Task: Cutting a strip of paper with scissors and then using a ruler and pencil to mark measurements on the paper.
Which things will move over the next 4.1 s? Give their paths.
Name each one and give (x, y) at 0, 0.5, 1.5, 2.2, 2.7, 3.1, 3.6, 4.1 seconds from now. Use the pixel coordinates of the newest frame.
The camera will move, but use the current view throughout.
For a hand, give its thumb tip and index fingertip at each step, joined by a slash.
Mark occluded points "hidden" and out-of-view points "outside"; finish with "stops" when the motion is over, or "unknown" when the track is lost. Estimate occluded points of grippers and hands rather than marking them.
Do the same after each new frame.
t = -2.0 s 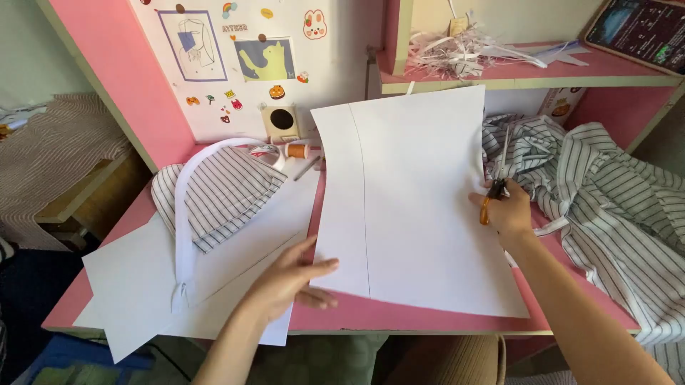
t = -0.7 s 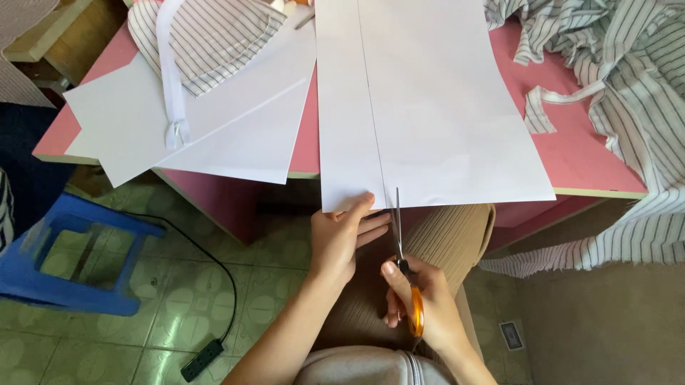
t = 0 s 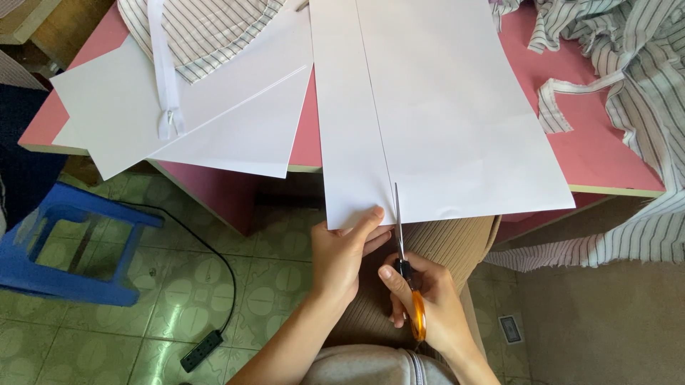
white paper sheet with a pencil line: (425, 98) (424, 100) (423, 101) (422, 102) (423, 105) (423, 114) (431, 126) (431, 123)
orange-handled scissors: (404, 264) (404, 267) (404, 270) (403, 272) (415, 278) stops
left hand: (382, 210)/(378, 208) (381, 215)/(379, 213) (382, 216)/(380, 214) (379, 219)/(380, 216) (350, 190)/(353, 202) (385, 207)/(384, 197) (391, 217)/(386, 229) (390, 216)/(386, 225)
right hand: (380, 268)/(378, 279) (381, 272)/(379, 281) (381, 275)/(384, 286) (380, 278)/(387, 288) (390, 287)/(395, 300) (403, 288)/(404, 303) stops

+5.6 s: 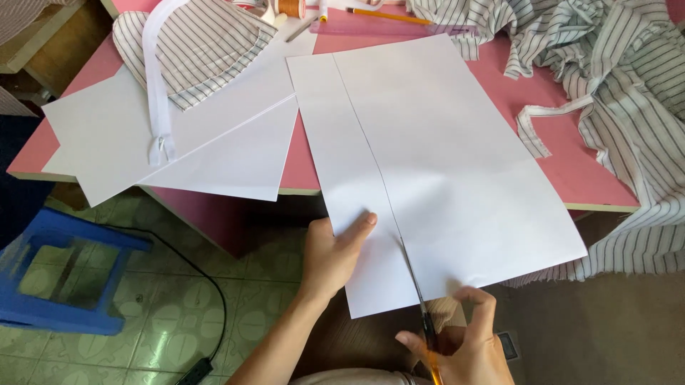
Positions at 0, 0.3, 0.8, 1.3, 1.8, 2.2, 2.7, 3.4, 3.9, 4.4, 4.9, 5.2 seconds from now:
white paper sheet with a pencil line: (417, 158) (413, 157) (426, 175) stops
left hand: (373, 216)/(369, 230) (373, 221)/(371, 217) (387, 244)/(385, 238) (388, 248)/(386, 258) (384, 251)/(382, 263) (382, 250)/(369, 273) (383, 249)/(352, 280) (383, 249)/(374, 270) (381, 248)/(376, 268) (381, 249)/(378, 265) (381, 251)/(381, 257) (382, 250)/(379, 267)
right hand: (401, 339)/(457, 301) (423, 325)/(413, 289) (424, 337)/(430, 338) (421, 338)/(415, 335) (415, 337)/(410, 333) (407, 334)/(403, 332) (406, 332)/(399, 327) (411, 334)/(400, 328) (419, 344)/(400, 331) (416, 341)/(400, 330) (419, 346)/(400, 327) (421, 344)/(404, 331)

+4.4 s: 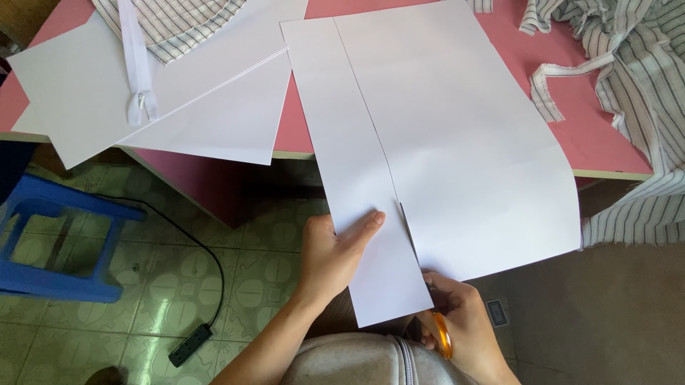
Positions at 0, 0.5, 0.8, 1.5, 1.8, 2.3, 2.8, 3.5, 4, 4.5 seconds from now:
white paper sheet with a pencil line: (428, 134) (429, 134) (428, 134) (441, 156) (442, 158) (442, 158) (440, 157) (438, 157) (440, 169) (442, 177)
orange-handled scissors: (427, 283) (428, 284) (431, 286) (436, 276) (435, 278) (435, 278) (434, 277) (435, 278) (439, 283) (429, 270)
left hand: (382, 217)/(379, 233) (382, 218)/(381, 225) (383, 217)/(380, 236) (393, 213)/(391, 219) (393, 216)/(390, 216) (392, 214)/(391, 220) (391, 215)/(389, 213) (388, 214)/(390, 216) (381, 191)/(379, 182) (385, 204)/(369, 227)
right hand: (415, 309)/(399, 298) (417, 314)/(399, 296) (420, 312)/(403, 299) (408, 300)/(401, 284) (408, 299)/(400, 286) (415, 298)/(400, 280) (413, 300)/(398, 280) (409, 302)/(397, 282) (413, 304)/(398, 282) (410, 289)/(395, 275)

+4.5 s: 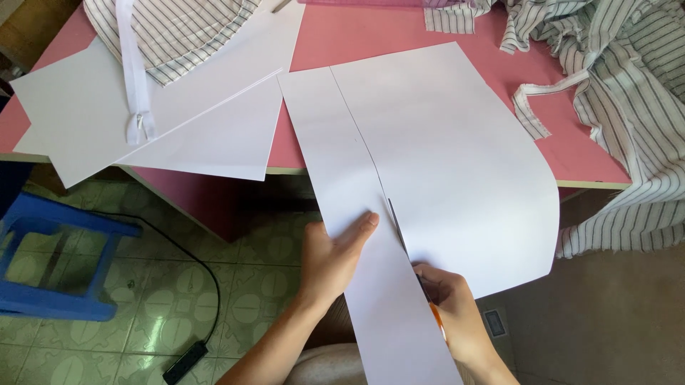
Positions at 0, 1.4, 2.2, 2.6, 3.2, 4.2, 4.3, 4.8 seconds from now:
white paper sheet with a pencil line: (428, 190) (423, 188) (422, 195) (424, 199) (424, 199) (424, 199) (423, 200) (423, 208)
orange-handled scissors: (420, 280) (418, 279) (417, 279) (413, 271) (413, 272) (411, 271) (411, 272) (406, 264)
left hand: (375, 217)/(360, 240) (371, 219)/(372, 219) (360, 202)/(359, 198) (366, 209)/(367, 208) (367, 211)/(369, 211) (364, 209)/(363, 207) (353, 198)/(351, 195) (345, 195)/(348, 201)
right hand: (402, 299)/(387, 286) (405, 302)/(391, 291) (395, 297)/(384, 289) (395, 291)/(384, 280) (398, 292)/(385, 280) (390, 289)/(380, 277) (397, 296)/(381, 284) (388, 288)/(380, 277)

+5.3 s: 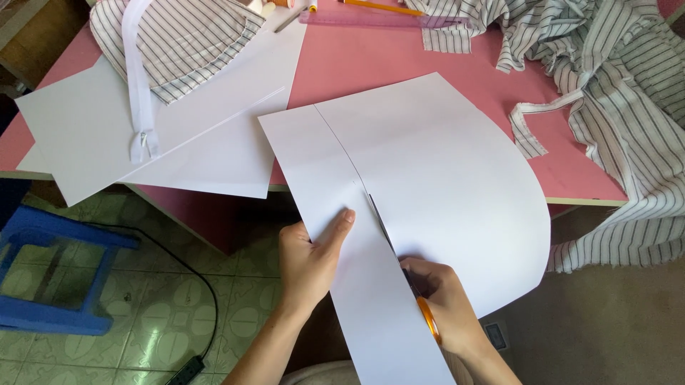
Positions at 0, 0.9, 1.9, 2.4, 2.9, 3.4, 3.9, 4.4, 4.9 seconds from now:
white paper sheet with a pencil line: (424, 225) (421, 223) (421, 227) (417, 213) (416, 212) (416, 216) (419, 224) (421, 212) (416, 203)
orange-handled scissors: (405, 273) (401, 272) (398, 272) (397, 257) (396, 256) (396, 258) (394, 259) (398, 252) (392, 242)
left hand: (351, 215)/(352, 218) (345, 212)/(346, 225) (337, 196)/(334, 191) (344, 199)/(344, 205) (343, 196)/(343, 203) (344, 197)/(343, 200) (333, 190)/(329, 188) (336, 186)/(325, 175) (333, 182)/(325, 172)
right hand: (392, 297)/(375, 284) (391, 297)/(376, 284) (381, 300)/(371, 292) (386, 283)/(376, 280) (387, 281)/(371, 275) (390, 281)/(376, 277) (385, 281)/(371, 269) (377, 267)/(376, 275) (385, 267)/(373, 266)

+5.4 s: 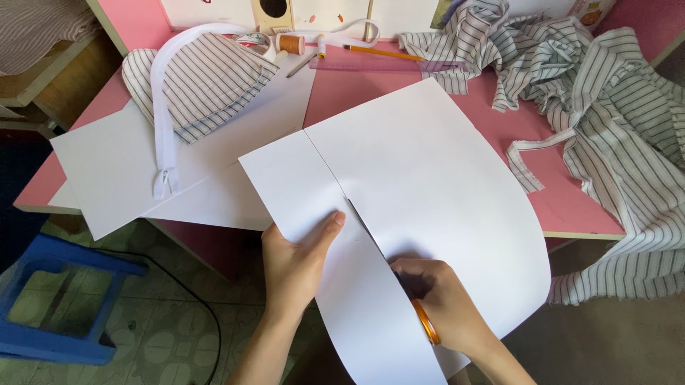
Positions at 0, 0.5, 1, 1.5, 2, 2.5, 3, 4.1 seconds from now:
white paper sheet with a pencil line: (418, 240) (419, 239) (422, 233) (425, 229) (425, 230) (426, 231) (438, 230) (431, 228)
orange-handled scissors: (396, 275) (394, 275) (395, 278) (394, 270) (391, 267) (390, 270) (390, 260) (386, 258)
left hand: (340, 218)/(332, 209) (335, 212)/(329, 203) (331, 204)/(327, 200) (337, 207)/(333, 205) (337, 204)/(333, 203) (338, 206)/(333, 201) (353, 219)/(349, 214) (350, 216)/(346, 210)
right hand: (386, 299)/(373, 295) (381, 299)/(375, 297) (379, 297)/(381, 306) (381, 295)/(382, 301) (381, 296)/(371, 294) (381, 298)/(379, 299) (371, 277)/(384, 289) (393, 294)/(386, 290)

